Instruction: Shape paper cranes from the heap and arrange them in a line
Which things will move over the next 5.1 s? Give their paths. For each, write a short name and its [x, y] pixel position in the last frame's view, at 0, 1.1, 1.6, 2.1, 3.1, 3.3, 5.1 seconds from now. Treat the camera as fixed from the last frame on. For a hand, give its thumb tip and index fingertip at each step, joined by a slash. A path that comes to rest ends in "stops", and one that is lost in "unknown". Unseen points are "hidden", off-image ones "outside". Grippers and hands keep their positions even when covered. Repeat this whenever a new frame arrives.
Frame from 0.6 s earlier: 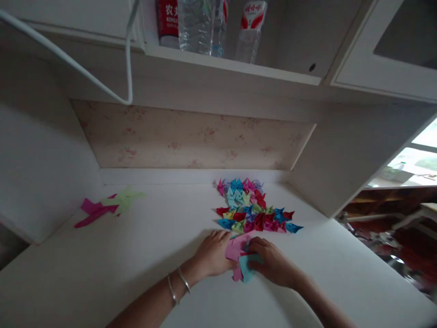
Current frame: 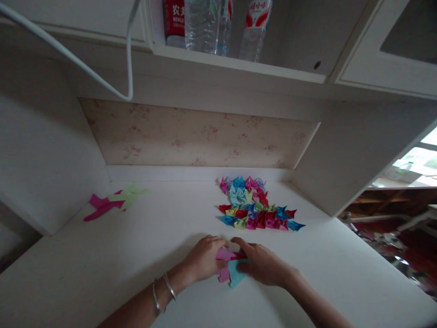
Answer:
pink and blue folded papers: [223, 256] [113, 196] [118, 189] [121, 201] [113, 203] [137, 194] [137, 194]
teal, red and pink folded papers: [236, 270] [145, 190] [161, 192] [175, 194] stops
left hand: [227, 263]/[232, 251] [127, 203]/[124, 205] [117, 188]/[121, 193] [116, 194]/[114, 187] [150, 194]/[154, 192] [161, 191]/[162, 189] [167, 201]/[172, 194]
right hand: [244, 268]/[232, 245] [146, 189]/[146, 191] unknown

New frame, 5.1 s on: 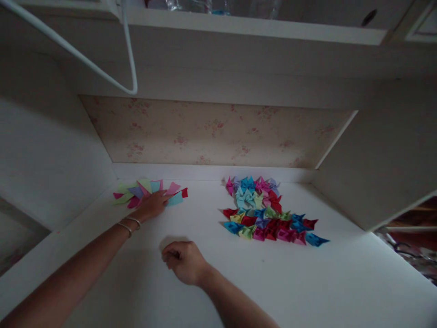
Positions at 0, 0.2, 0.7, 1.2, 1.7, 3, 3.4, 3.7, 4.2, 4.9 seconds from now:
teal, red and pink folded papers: [174, 194] [170, 195] [164, 198] stops
green, red and blue paper cranes: [238, 223] [238, 223] [248, 225] [240, 230] [196, 227] [177, 208] [147, 185] [131, 191] stops
red and magenta paper cranes: [274, 229] [274, 229] [279, 231] [278, 231] hidden [215, 244] [213, 249] [209, 247] [159, 199] [146, 194]
dark blue paper cranes: [314, 239] [314, 239] [314, 238] [307, 246] hidden [284, 256] stops
left hand: [168, 202]/[174, 195] [161, 202]/[170, 194] [253, 246]/[252, 216] [242, 248]/[245, 230] [197, 244]/[200, 228] [170, 222]/[171, 214] [150, 194]/[149, 189] [139, 201]/[136, 195] [133, 239]/[137, 235] [144, 239]/[148, 234]
right hand: [165, 259]/[159, 261] [184, 251]/[181, 249] [317, 219]/[315, 214] [289, 215]/[286, 218] unknown

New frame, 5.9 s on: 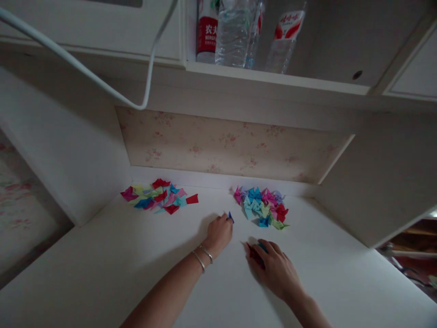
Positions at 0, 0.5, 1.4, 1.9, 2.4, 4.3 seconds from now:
dark blue paper cranes: [259, 248] [244, 240] [180, 190] stops
small purple paper crane: [229, 218] [153, 193] hidden hidden hidden hidden
magenta paper crane: [291, 273] [291, 273] [291, 273] [238, 240] [191, 210] hidden
red, pink and green paper cranes: [277, 214] [277, 214] [277, 214] [277, 214] [277, 214] [267, 212]
left hand: [232, 226]/[232, 226] [153, 205]/[156, 197] [159, 244]/[163, 245] [158, 247]/[163, 249] [159, 243]/[163, 247] [251, 210]/[253, 210]
right hand: [253, 257]/[250, 248] [238, 239]/[236, 232] [204, 225]/[207, 217] [254, 258]/[250, 260] [193, 210]/[193, 214] [271, 217]/[264, 208]

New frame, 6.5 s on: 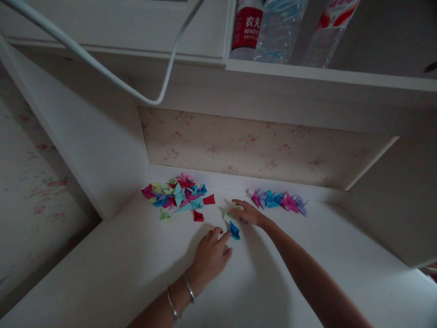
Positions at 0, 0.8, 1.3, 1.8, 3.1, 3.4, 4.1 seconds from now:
blue paper crane: [234, 231] [166, 218] [167, 208] stops
light green paper crane: [228, 216] [204, 181] [196, 187] [196, 187] [196, 187] [196, 187] hidden
blue and lilac paper cranes: [268, 198] [268, 198] [267, 197] hidden [174, 182] [174, 182] hidden
pink paper crane: [256, 198] [256, 198] [256, 198] [256, 198] [256, 198] [235, 190] [194, 181]
left hand: [230, 248]/[232, 234] [165, 220]/[166, 218] [168, 210]/[168, 208] [191, 238]/[191, 239] [195, 256]/[198, 261] [197, 255]/[200, 258] [199, 249]/[201, 253]
right hand: [233, 208]/[233, 200] [209, 188]/[211, 176] [264, 204]/[262, 201] unknown

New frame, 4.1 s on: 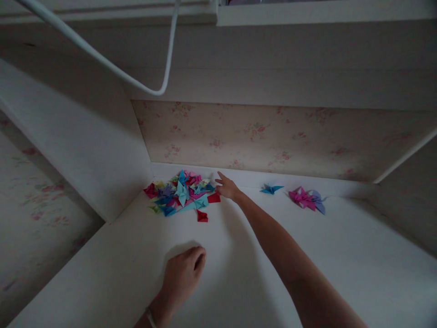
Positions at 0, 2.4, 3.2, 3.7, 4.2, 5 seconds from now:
bright pink paper cranes: [301, 198] hidden [117, 214] stops
lavender paper crane: [317, 200] [317, 200] [317, 200] [289, 198] [261, 196] [171, 192]
left hand: [202, 256]/[205, 260] [203, 253]/[205, 257] [200, 257]/[203, 261] [201, 253]/[204, 258] [200, 253]/[203, 257] [158, 214]/[145, 198]

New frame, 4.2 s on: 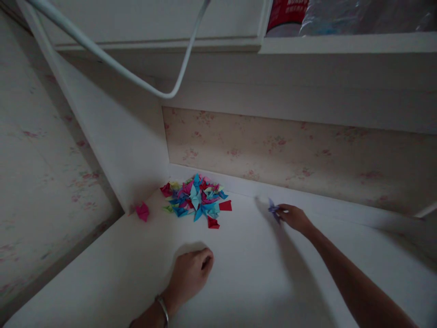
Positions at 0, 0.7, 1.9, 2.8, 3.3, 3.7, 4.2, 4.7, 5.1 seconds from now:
bright pink paper cranes: [142, 211] [138, 206] [159, 192] stops
lavender paper crane: [275, 211] [185, 193] stops
left hand: [209, 259]/[212, 264] [172, 213]/[163, 196] unknown
right hand: [279, 212]/[276, 213] [207, 227]/[211, 198] [211, 219]/[214, 199] [230, 286]/[224, 282] [247, 311]/[240, 304] [247, 313]/[240, 307] stops

